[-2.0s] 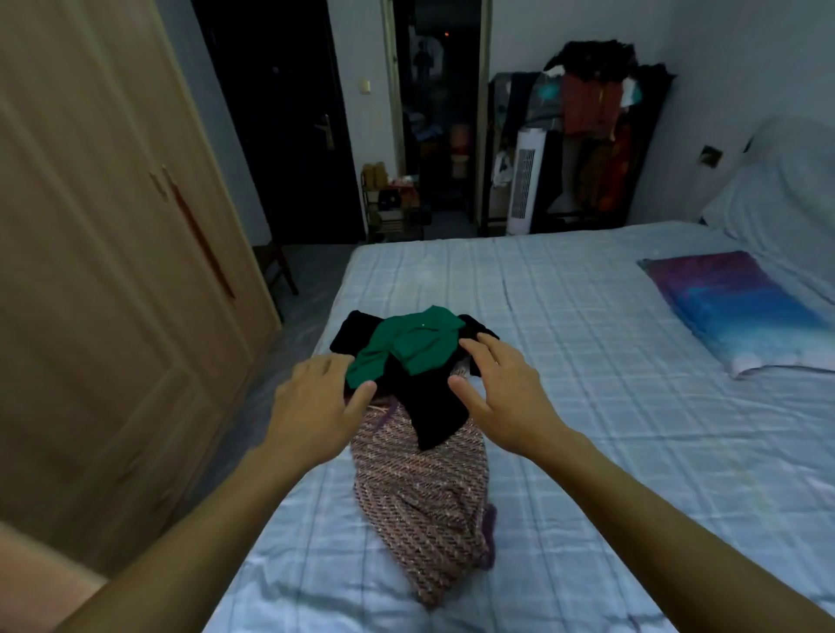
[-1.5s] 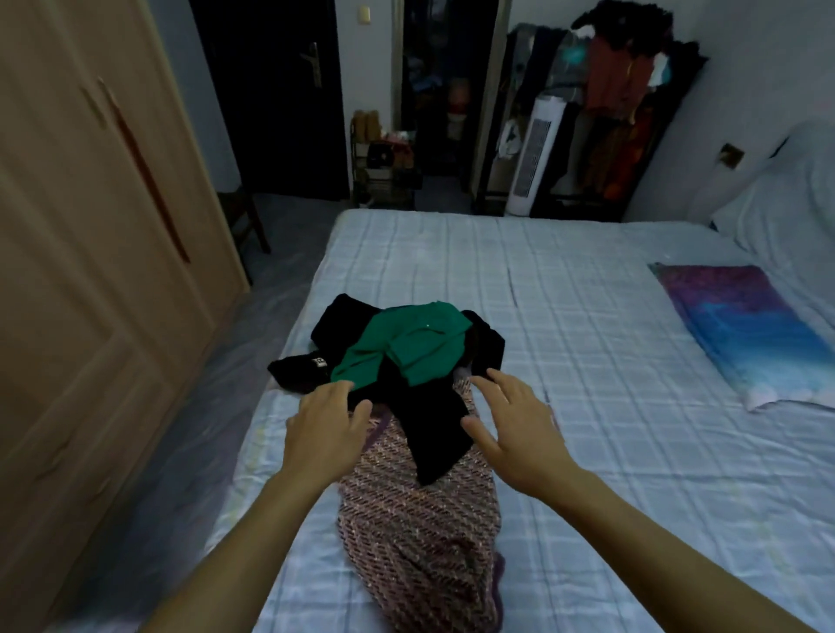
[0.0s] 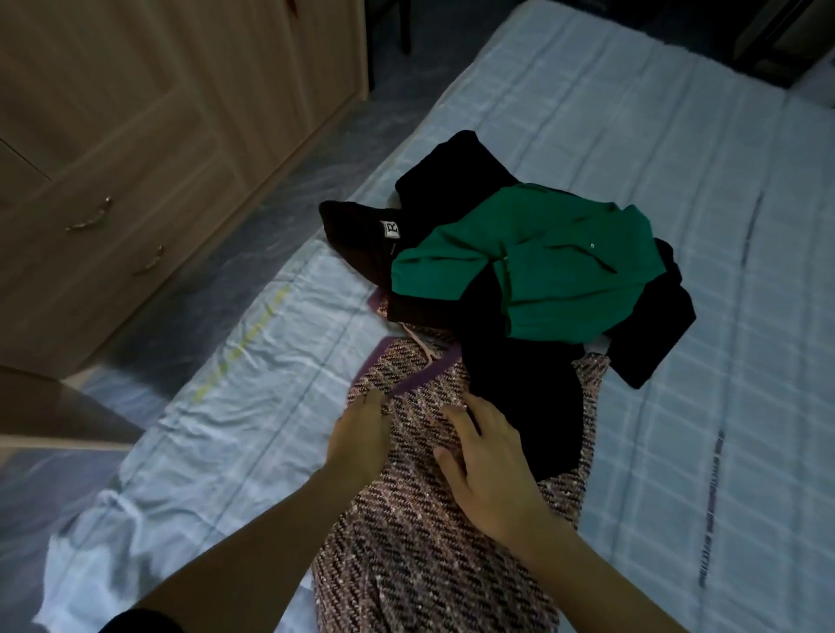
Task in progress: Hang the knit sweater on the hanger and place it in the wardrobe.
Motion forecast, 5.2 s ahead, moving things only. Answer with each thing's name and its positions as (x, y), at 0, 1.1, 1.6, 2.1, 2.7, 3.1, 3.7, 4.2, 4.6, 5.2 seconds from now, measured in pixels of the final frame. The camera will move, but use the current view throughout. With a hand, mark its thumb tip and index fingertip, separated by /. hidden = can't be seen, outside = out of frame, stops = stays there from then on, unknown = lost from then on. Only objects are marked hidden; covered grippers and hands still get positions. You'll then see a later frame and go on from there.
patterned knit sweater on a pink hanger: (424, 535) (308, 610) outside hidden hidden hidden hidden hidden hidden hidden
left hand: (385, 413)/(386, 402) (104, 586)/(117, 584) unknown
right hand: (439, 442)/(446, 405) (375, 451)/(377, 384) (235, 444)/(275, 444) unknown

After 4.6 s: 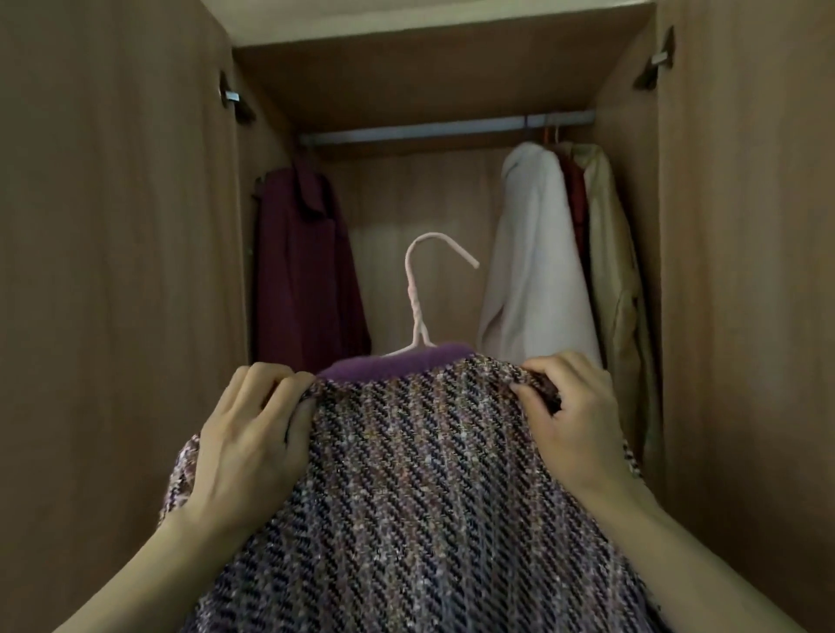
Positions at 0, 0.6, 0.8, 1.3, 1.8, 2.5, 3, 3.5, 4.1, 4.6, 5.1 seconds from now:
patterned knit sweater on a pink hanger: (415, 516) (397, 398) (395, 371) (358, 326) (340, 306) (343, 236) (335, 232) (319, 301) stops
left hand: (302, 393)/(305, 381) (327, 321)/(324, 312) (339, 297)/(335, 288) (312, 260)/(309, 252) (304, 249)/(303, 240) (318, 173)/(318, 165) (308, 175)/(315, 168) (337, 224)/(327, 190) (314, 287)/(308, 247) (312, 316)/(322, 274) (330, 341)/(330, 298)
right hand: (517, 383)/(524, 371) (467, 323)/(469, 313) (457, 302)/(460, 294) (412, 267)/(414, 261) (386, 250)/(387, 247) (370, 183)/(372, 179) (357, 185)/(362, 185) (349, 214)/(356, 198) (328, 260)/(339, 237) (318, 301)/(333, 280) (346, 328)/(358, 308)

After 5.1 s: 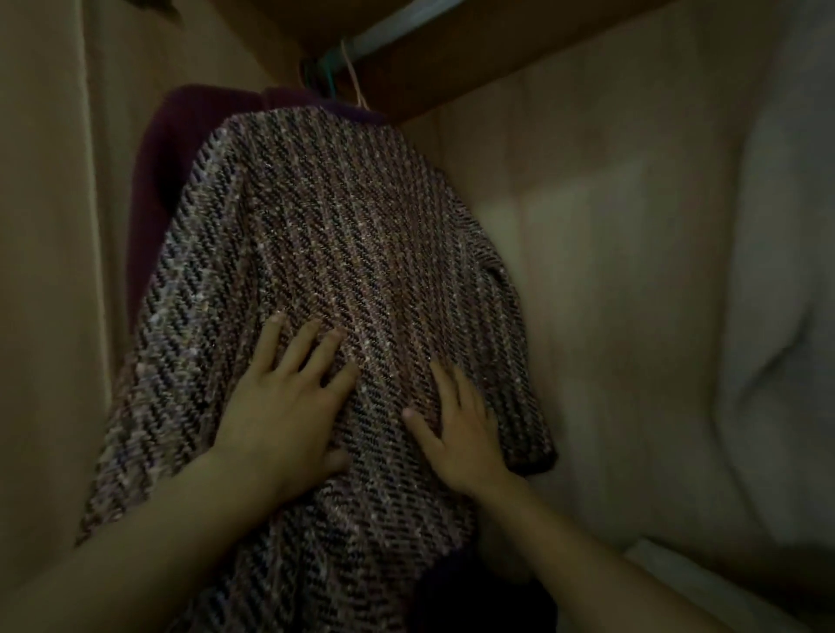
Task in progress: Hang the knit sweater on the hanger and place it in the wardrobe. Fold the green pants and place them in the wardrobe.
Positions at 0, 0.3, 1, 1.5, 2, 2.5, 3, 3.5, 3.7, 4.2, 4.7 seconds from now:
left hand: (363, 451)/(362, 347) (382, 517)/(370, 409) outside unknown
right hand: (408, 408)/(437, 359) (437, 457)/(477, 386) unknown

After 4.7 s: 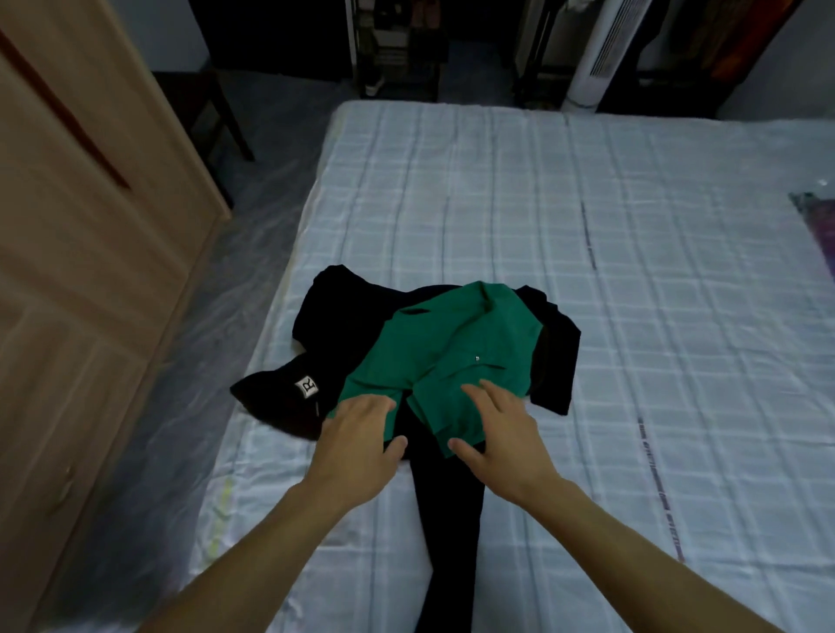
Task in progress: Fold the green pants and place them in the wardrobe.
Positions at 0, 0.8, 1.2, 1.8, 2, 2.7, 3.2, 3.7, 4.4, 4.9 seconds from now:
green pants: (446, 355) (446, 342) (455, 354) (481, 364) (483, 367) (517, 389) (569, 595) outside hidden hidden
left hand: (406, 432)/(393, 397) (433, 397)/(437, 371) (425, 406)/(419, 355) (395, 396)/(405, 383) (403, 404)/(412, 398) (523, 465)/(518, 459) outside/(505, 615) unknown
right hand: (449, 439)/(466, 382) (470, 408)/(458, 373) (537, 398)/(520, 379) (590, 411)/(584, 403) (586, 398)/(587, 409) (666, 384)/(653, 403) outside unknown

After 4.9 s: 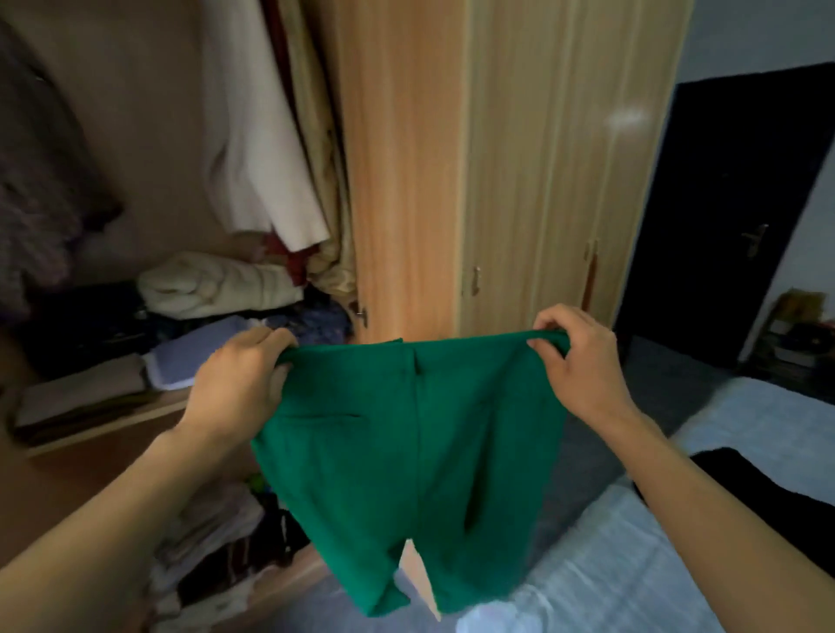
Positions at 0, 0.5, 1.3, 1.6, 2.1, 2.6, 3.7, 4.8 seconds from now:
green pants: (415, 457) (300, 482) (340, 503) (347, 495) (384, 519) (429, 559) outside outside
left hand: (281, 371)/(289, 356) (176, 415)/(166, 412) (331, 390)/(323, 397) (334, 380)/(336, 385) (345, 434)/(320, 371) (370, 456)/(365, 433) (785, 504)/(772, 474) (644, 539)/(649, 521)
right hand: (535, 345)/(538, 336) (418, 358)/(421, 352) (348, 395)/(357, 397) (338, 398)/(342, 384) (390, 404)/(384, 389) (460, 413)/(454, 401) outside (738, 559)/(738, 548)

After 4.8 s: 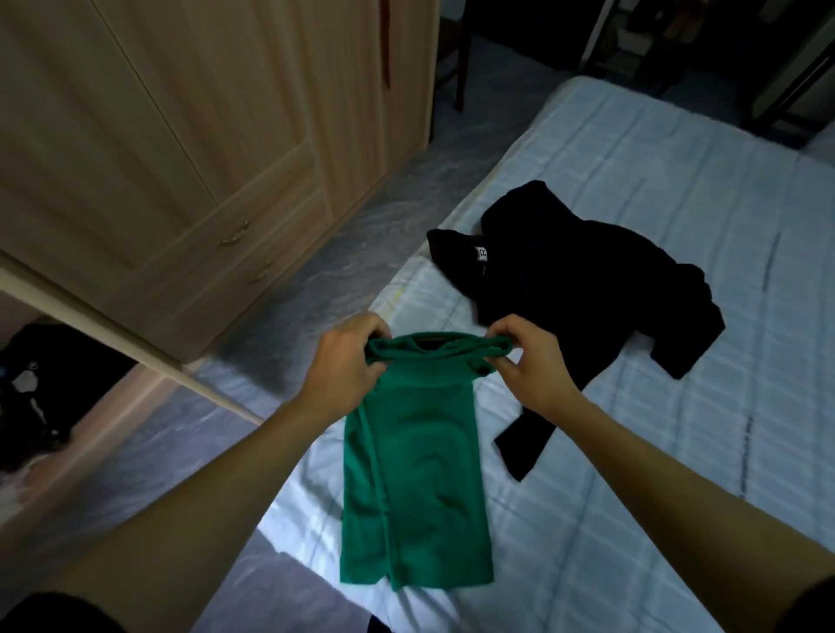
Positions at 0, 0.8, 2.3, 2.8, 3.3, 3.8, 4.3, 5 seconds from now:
green pants: (417, 457) (419, 496) (416, 455) (417, 490) (413, 497) (413, 497) (416, 506) outside
left hand: (380, 368)/(382, 347) (420, 601)/(405, 576) (373, 383)/(382, 368) (364, 509)/(384, 498) (402, 504)/(395, 472) (401, 473)/(397, 429) (392, 470)/(392, 453) outside
right hand: (491, 356)/(491, 346) (459, 598)/(470, 573) (452, 380)/(455, 372) (476, 506)/(464, 490) (430, 495)/(434, 468) (427, 474)/(425, 443) (434, 471)/(434, 450) outside

